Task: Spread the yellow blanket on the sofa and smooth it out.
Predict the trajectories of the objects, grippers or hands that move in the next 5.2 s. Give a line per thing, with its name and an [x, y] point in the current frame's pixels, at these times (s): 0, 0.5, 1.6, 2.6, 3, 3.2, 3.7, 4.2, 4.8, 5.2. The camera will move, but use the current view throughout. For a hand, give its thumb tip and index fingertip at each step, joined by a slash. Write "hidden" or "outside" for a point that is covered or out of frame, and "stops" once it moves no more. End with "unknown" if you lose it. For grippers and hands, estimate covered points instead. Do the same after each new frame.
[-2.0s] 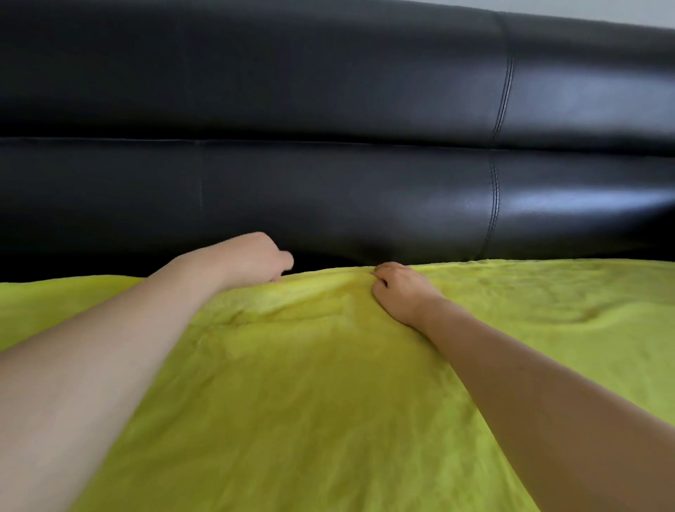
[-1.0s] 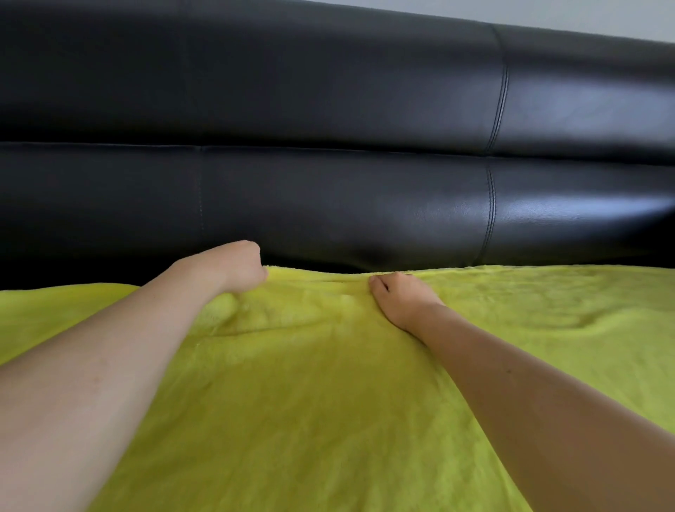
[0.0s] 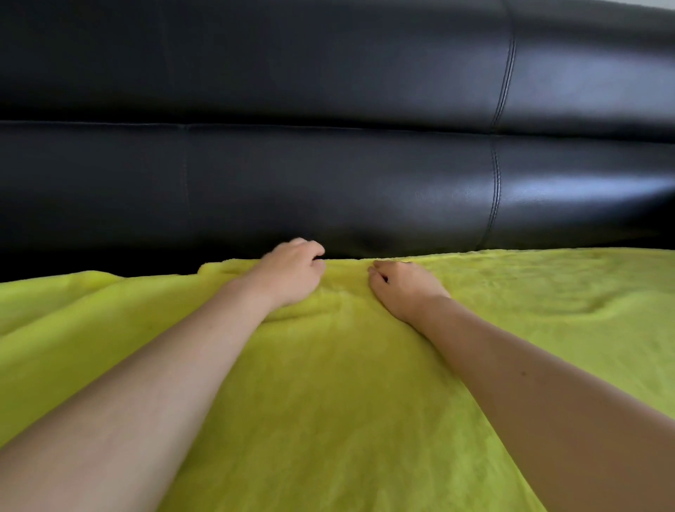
yellow fleece blanket: [337, 380] [327, 388] [367, 380] [293, 411] [249, 406] [234, 404] [232, 407] [233, 404] [238, 402] [135, 416]
left hand: [321, 259]/[321, 249] [337, 297]/[316, 266] outside/[449, 449] [135, 263]/[155, 267] [88, 297]/[64, 297] [59, 260]/[51, 267] [43, 244]/[34, 252] [140, 274]/[171, 263] [140, 288]/[155, 270] outside
right hand: [374, 266]/[373, 272] [365, 281]/[368, 265] [365, 271]/[368, 262] [270, 260]/[259, 262] [247, 270]/[245, 260] [245, 271]/[244, 261] [239, 276]/[236, 275] [230, 272]/[235, 278] [229, 276]/[232, 275] [27, 278]/[45, 290]

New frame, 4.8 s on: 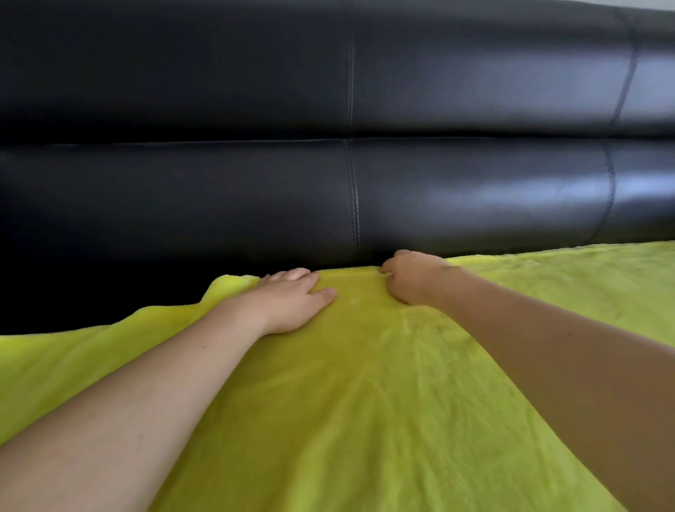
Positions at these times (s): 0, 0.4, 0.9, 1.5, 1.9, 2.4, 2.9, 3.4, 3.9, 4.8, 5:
yellow fleece blanket: [427, 385] [361, 397] [315, 407] [315, 398] [313, 398] [299, 400] [301, 395] [295, 399] [284, 403] [296, 405] [317, 393]
left hand: [334, 287]/[320, 271] [148, 290]/[160, 288] [98, 367]/[100, 362] [12, 318]/[5, 332] outside [33, 328]/[45, 322] [49, 289]/[64, 276] [102, 293]/[89, 284] [76, 309]/[94, 311] [134, 303]/[122, 292] [113, 304]/[105, 291]
right hand: [394, 275]/[383, 274] [247, 281]/[249, 291] [238, 301]/[215, 307] [242, 285]/[240, 284] [244, 286]/[240, 293] [260, 270]/[250, 267] [267, 267]/[263, 269] [174, 309]/[170, 296] [173, 310]/[180, 288] [193, 282]/[199, 270] [267, 261]/[274, 247]

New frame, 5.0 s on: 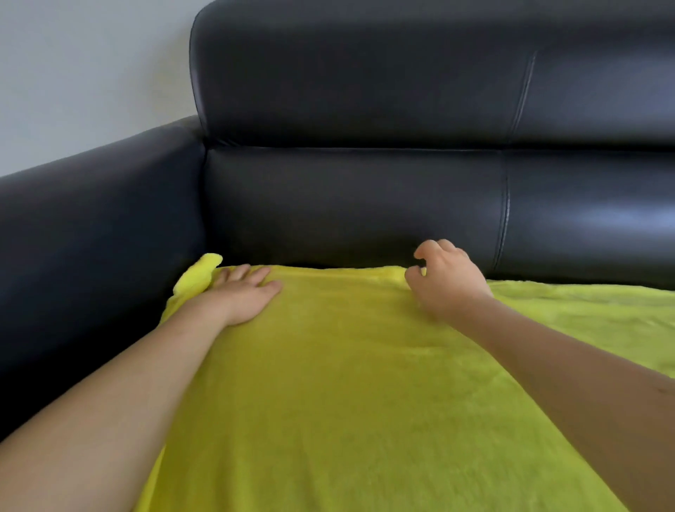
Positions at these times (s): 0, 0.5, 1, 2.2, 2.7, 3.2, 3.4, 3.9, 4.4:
yellow fleece blanket: [448, 396] [488, 407] [519, 416] [656, 419] outside outside outside outside outside
left hand: [278, 280]/[266, 268] [366, 286]/[356, 271] [407, 289]/[394, 276] outside/[647, 282] outside outside outside outside outside
right hand: [414, 262]/[416, 249] [434, 286]/[439, 284] [494, 286]/[493, 282] outside outside outside outside outside outside

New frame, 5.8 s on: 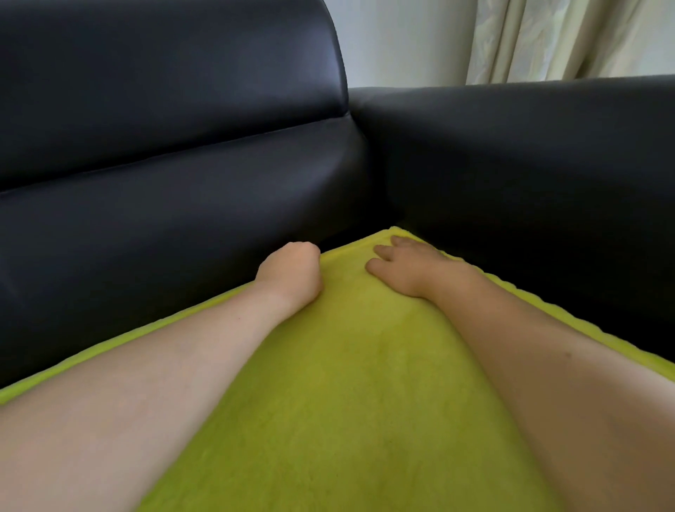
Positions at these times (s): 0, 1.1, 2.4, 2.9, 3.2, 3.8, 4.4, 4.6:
yellow fleece blanket: [274, 422] [290, 425] outside outside outside outside [238, 500] [245, 472]
left hand: [307, 264]/[314, 276] [362, 275]/[345, 253] [397, 311]/[372, 276] [410, 331]/[380, 289] [409, 328]/[378, 286] [423, 383]/[378, 319] [281, 307]/[255, 286] [278, 300]/[254, 281]
right hand: [367, 260]/[373, 243] [377, 252]/[377, 229] [483, 337]/[480, 289] [501, 335]/[489, 281] [505, 358]/[485, 302] [557, 399]/[526, 329] [330, 259]/[341, 234] [332, 257]/[346, 237]

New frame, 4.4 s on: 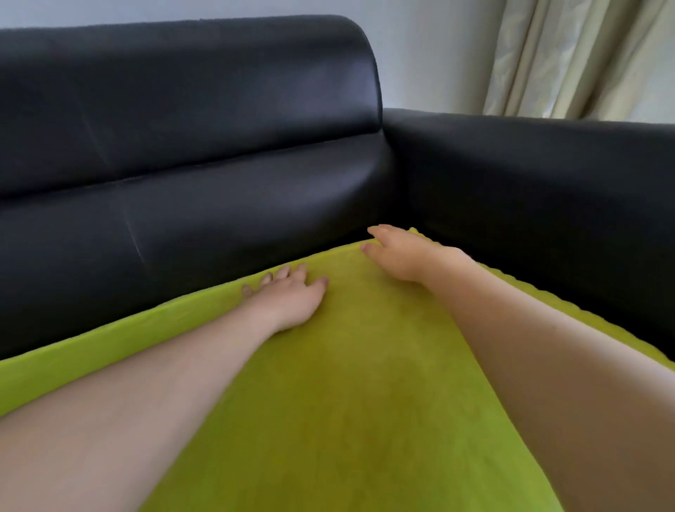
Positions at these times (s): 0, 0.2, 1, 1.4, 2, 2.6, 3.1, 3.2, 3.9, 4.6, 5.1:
yellow fleece blanket: [285, 412] [287, 398] [293, 389] [289, 392] [287, 397] [294, 396] [227, 422] [216, 424] [129, 461] [57, 498] outside
left hand: [323, 276]/[301, 262] [320, 272]/[299, 259] [317, 276]/[297, 264] [317, 276]/[299, 263] [318, 277]/[300, 264] [319, 278]/[300, 264] [255, 293]/[245, 279] [243, 296]/[237, 282] [120, 335]/[136, 317] [20, 371]/[49, 349] outside
right hand: [363, 243]/[371, 226] [363, 243]/[373, 230] [378, 247]/[396, 234] [381, 247]/[394, 231] [350, 259]/[367, 243] [354, 257]/[365, 242] [359, 250]/[374, 235] [311, 253]/[321, 239] [183, 299]/[191, 295] [110, 321]/[130, 315] [61, 348]/[92, 344]

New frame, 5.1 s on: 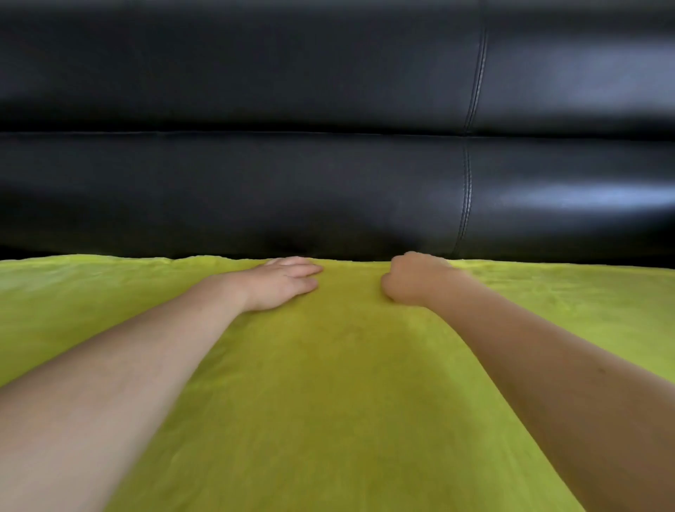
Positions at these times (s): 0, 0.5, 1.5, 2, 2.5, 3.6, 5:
yellow fleece blanket: [332, 380] [295, 382] [217, 382] [182, 386] [172, 393] outside [8, 392]
left hand: [316, 278]/[323, 265] [263, 274]/[266, 261] [184, 269]/[192, 260] [150, 282]/[169, 267] [134, 278]/[156, 259] outside outside
right hand: [390, 270]/[397, 274] [339, 273]/[343, 265] [231, 262]/[243, 253] [215, 274]/[235, 262] [214, 269]/[240, 271] outside outside

